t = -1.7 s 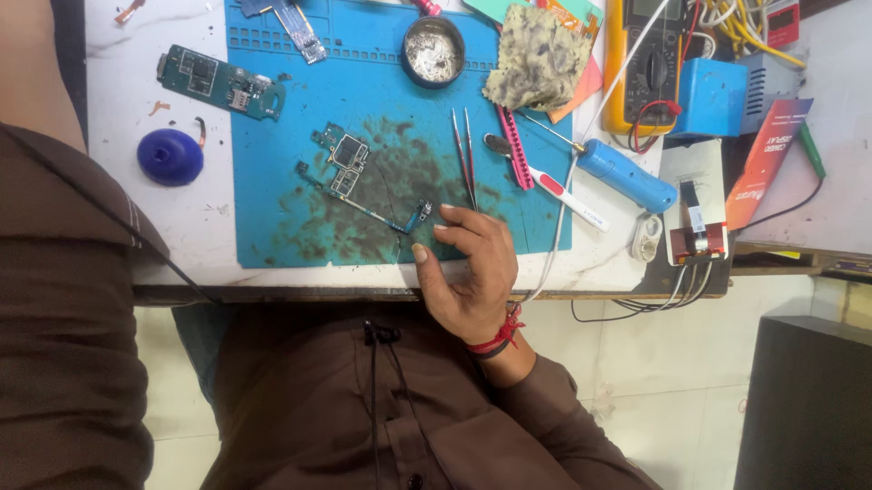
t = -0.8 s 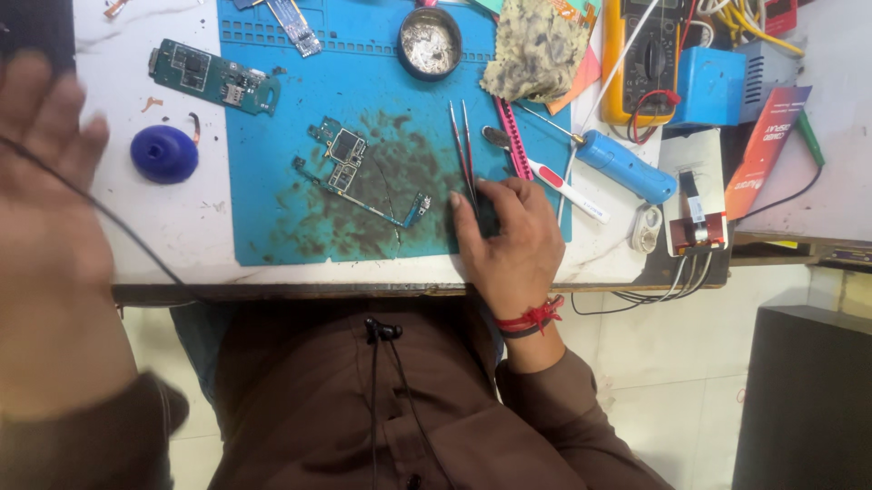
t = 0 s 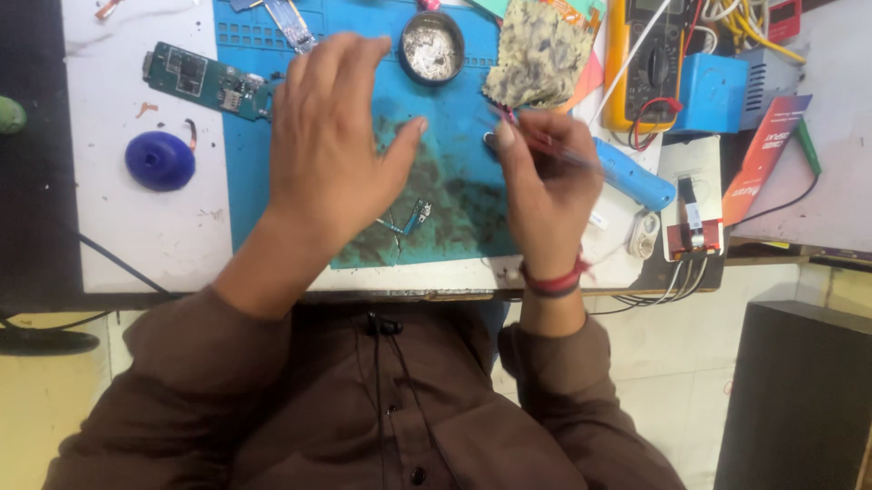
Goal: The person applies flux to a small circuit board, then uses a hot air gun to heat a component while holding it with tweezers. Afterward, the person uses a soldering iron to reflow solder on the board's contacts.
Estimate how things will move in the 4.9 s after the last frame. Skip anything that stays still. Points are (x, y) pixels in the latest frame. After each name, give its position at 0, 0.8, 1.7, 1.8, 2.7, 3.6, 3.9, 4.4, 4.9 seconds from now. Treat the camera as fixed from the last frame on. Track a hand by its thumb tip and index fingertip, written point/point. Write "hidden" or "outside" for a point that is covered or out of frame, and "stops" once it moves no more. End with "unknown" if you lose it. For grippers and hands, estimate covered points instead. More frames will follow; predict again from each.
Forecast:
red-handled metal tweezers: (542, 143) (489, 87) (477, 91) (490, 93) (486, 95) (498, 189) (418, 218) (404, 221) (401, 223)
left hand: (414, 125)/(380, 49) (437, 94)/(410, 23) (435, 95)/(415, 27) (437, 97)/(414, 28) (436, 97)/(411, 25) (350, 179)/(340, 122) (337, 223)/(318, 187) (346, 226)/(324, 190) (348, 225)/(326, 190)
right hand: (503, 130)/(515, 123) (458, 79)/(464, 62) (452, 80)/(458, 67) (461, 76)/(464, 67) (457, 74)/(463, 69) (463, 183)/(471, 158) (395, 216)/(400, 198) (377, 220)/(382, 204) (378, 222)/(379, 208)

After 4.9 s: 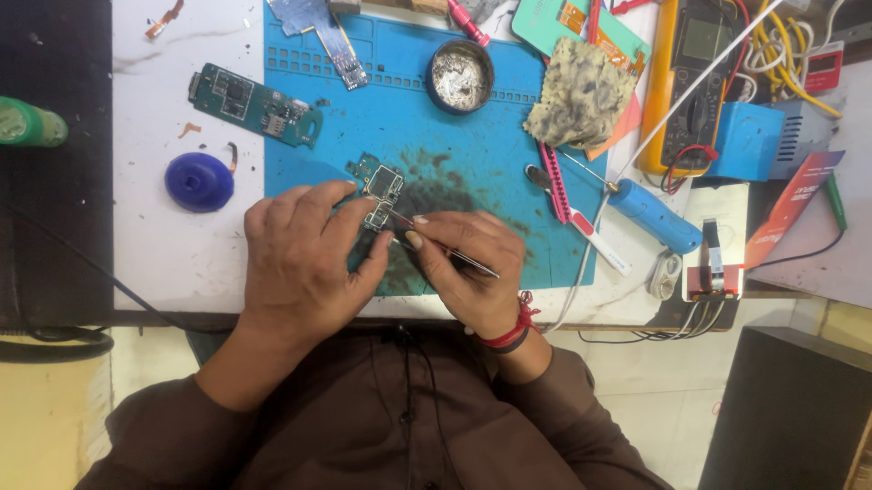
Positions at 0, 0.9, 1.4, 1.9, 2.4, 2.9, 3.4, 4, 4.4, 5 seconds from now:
red-handled metal tweezers: (443, 245) (445, 246) (444, 246) (444, 245) (444, 246) (446, 245) (466, 261) (511, 236) (377, 371) (254, 307)
black and yellow hot air gun: hidden hidden hidden hidden hidden hidden hidden hidden (142, 226) (304, 262)
left hand: (384, 238)/(366, 203) (384, 240)/(366, 204) (386, 240)/(368, 205) (385, 239)/(367, 204) (386, 239)/(368, 205) (384, 239)/(369, 203) (376, 280)/(368, 261) (153, 360)/(108, 349) (227, 335)/(175, 296) (241, 375)/(221, 275)
right hand: (415, 238)/(420, 226) (417, 240)/(422, 227) (417, 240)/(422, 229) (416, 239)/(421, 227) (417, 240)/(423, 229) (419, 238)/(425, 228) (453, 253)/(454, 247) (497, 238)/(493, 216) (370, 362)/(344, 371) (283, 345)/(239, 331)

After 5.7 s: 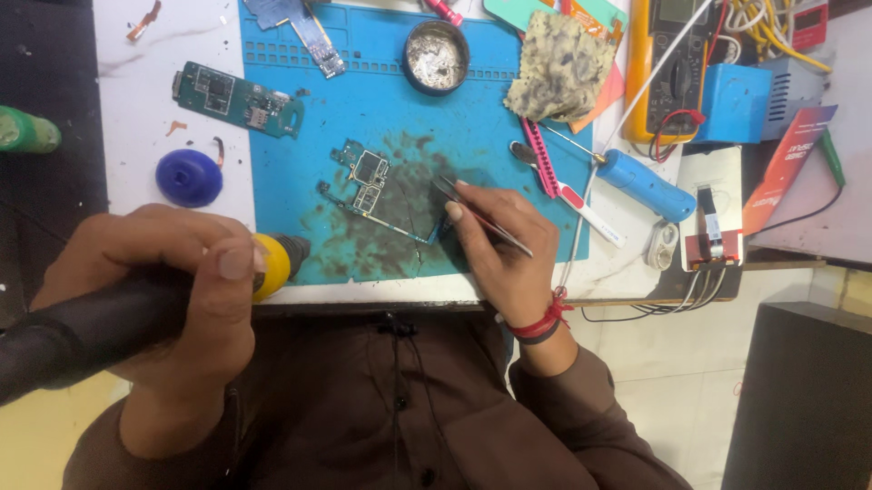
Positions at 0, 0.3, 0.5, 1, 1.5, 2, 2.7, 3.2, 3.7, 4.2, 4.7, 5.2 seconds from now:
red-handled metal tweezers: (484, 218) (476, 207) (468, 205) (456, 208) (460, 208) (445, 220) stops
black and yellow hot air gun: (232, 275) (217, 275) (196, 260) (207, 256) (206, 250) (248, 145) (262, 129) (260, 127) (261, 127) (264, 132) stops
left hand: (236, 239)/(211, 247) (196, 272)/(164, 284) (87, 271)/(82, 272) (66, 272)/(103, 284) (68, 271)/(95, 279) (113, 55)/(147, 119) (194, 35)/(217, 86) (189, 28)/(205, 83) (195, 32)/(214, 74) (204, 36)/(221, 87) (208, 47)/(223, 95) (209, 41)/(225, 88)
right hand: (461, 210)/(467, 188) (448, 198)/(460, 177) (437, 197)/(446, 175) (427, 200)/(436, 181) (430, 199)/(438, 180) (412, 219)/(416, 198) (408, 221)/(409, 201) stops

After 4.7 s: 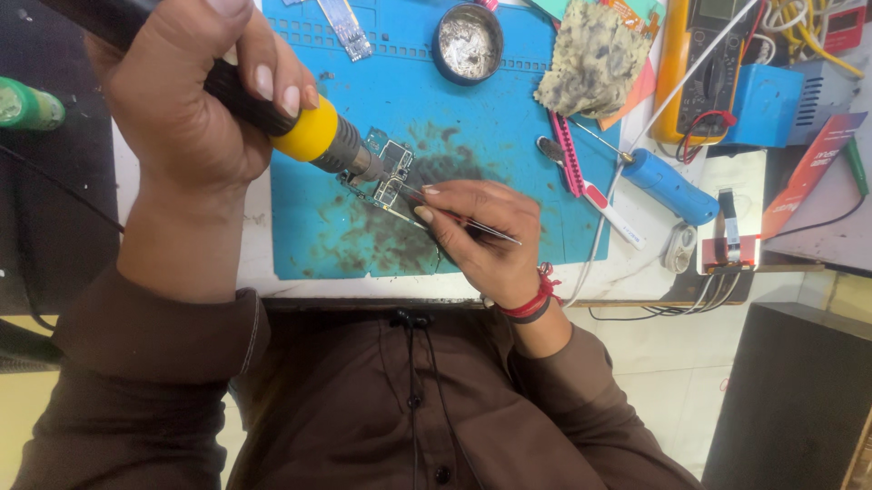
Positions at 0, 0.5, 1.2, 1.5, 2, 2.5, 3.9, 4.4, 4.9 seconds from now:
black and yellow hot air gun: (281, 117) (283, 118) (283, 118) (283, 118) (284, 119) (288, 120) (294, 105) stops
left hand: (217, 16)/(234, 72) (219, 8)/(236, 64) (221, 11)/(236, 71) (220, 11)/(235, 66) (230, 18)/(244, 67) (233, 14)/(248, 65) outside/(271, 45) outside/(272, 50) (274, 4)/(275, 48)
right hand: (426, 214)/(428, 194) (426, 214)/(429, 194) (425, 213)/(429, 192) (426, 213)/(431, 191) (438, 203)/(452, 181) (444, 201)/(455, 192) (436, 200)/(450, 194) stops

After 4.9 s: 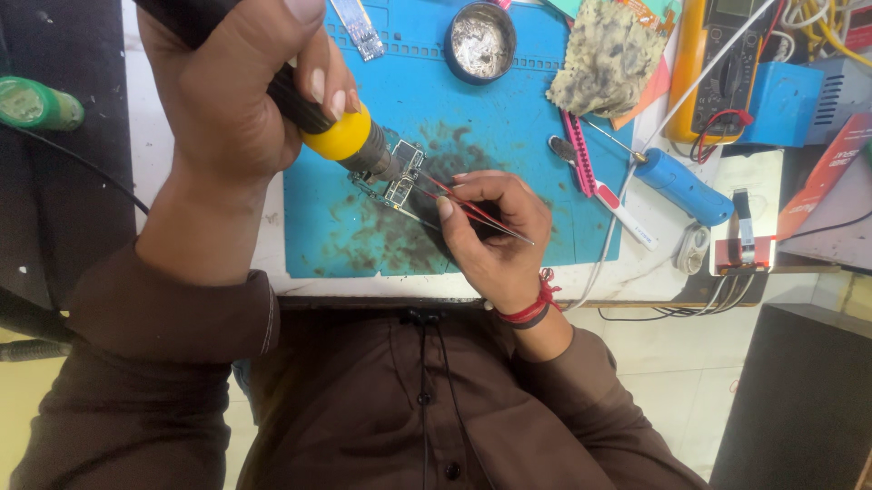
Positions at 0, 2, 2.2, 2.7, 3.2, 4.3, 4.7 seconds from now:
black and yellow hot air gun: (315, 113) (319, 114) (320, 115) (319, 113) (320, 115) (320, 112) (335, 126)
left hand: (298, 7)/(298, 51) (302, 10)/(306, 59) (301, 9)/(305, 59) (303, 11)/(303, 57) (306, 14)/(306, 59) (305, 9)/(303, 50) (359, 40)/(344, 88)
right hand: (448, 203)/(461, 195) (447, 203)/(463, 194) (447, 203)/(462, 194) (449, 204)/(464, 195) (452, 202)/(466, 196) (462, 200)/(476, 194) (466, 198)/(478, 191)

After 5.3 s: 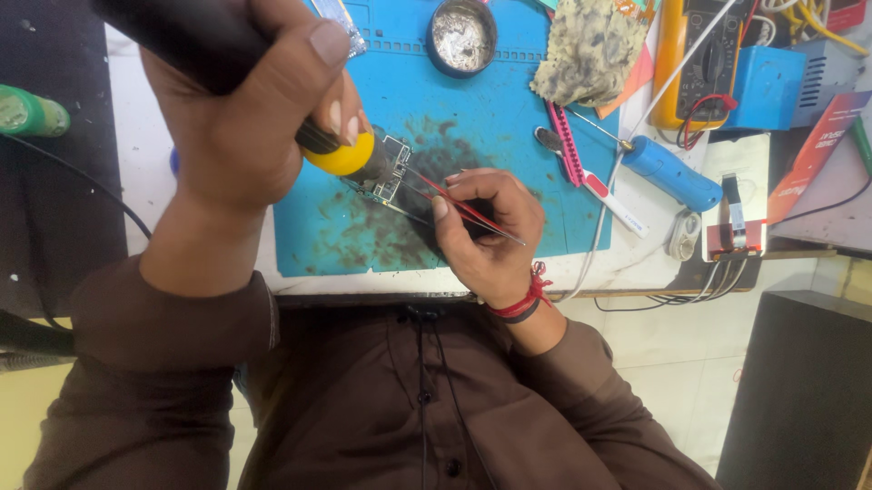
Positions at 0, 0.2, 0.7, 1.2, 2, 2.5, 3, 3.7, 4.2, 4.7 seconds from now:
red-handled metal tweezers: (465, 208) (463, 208) (462, 209) (462, 208) (460, 208) (479, 200) stops
black and yellow hot air gun: (309, 125) (306, 125) (306, 129) (309, 131) (310, 130) (223, 270) hidden hidden hidden hidden
left hand: (328, 35)/(314, 82) (318, 36)/(306, 77) (321, 29)/(308, 89) (327, 42)/(315, 92) (324, 45)/(314, 96) (106, 346)/(139, 312) outside (33, 326)/(49, 315) outside (61, 287)/(12, 279)
right hand: (442, 202)/(457, 194) (439, 201)/(454, 195) (439, 202)/(454, 195) (438, 201)/(454, 194) (437, 201)/(454, 194) (460, 194)/(474, 185) (466, 199)/(481, 189) (470, 198)/(483, 189) (468, 197)/(482, 189) (467, 191)/(480, 182)

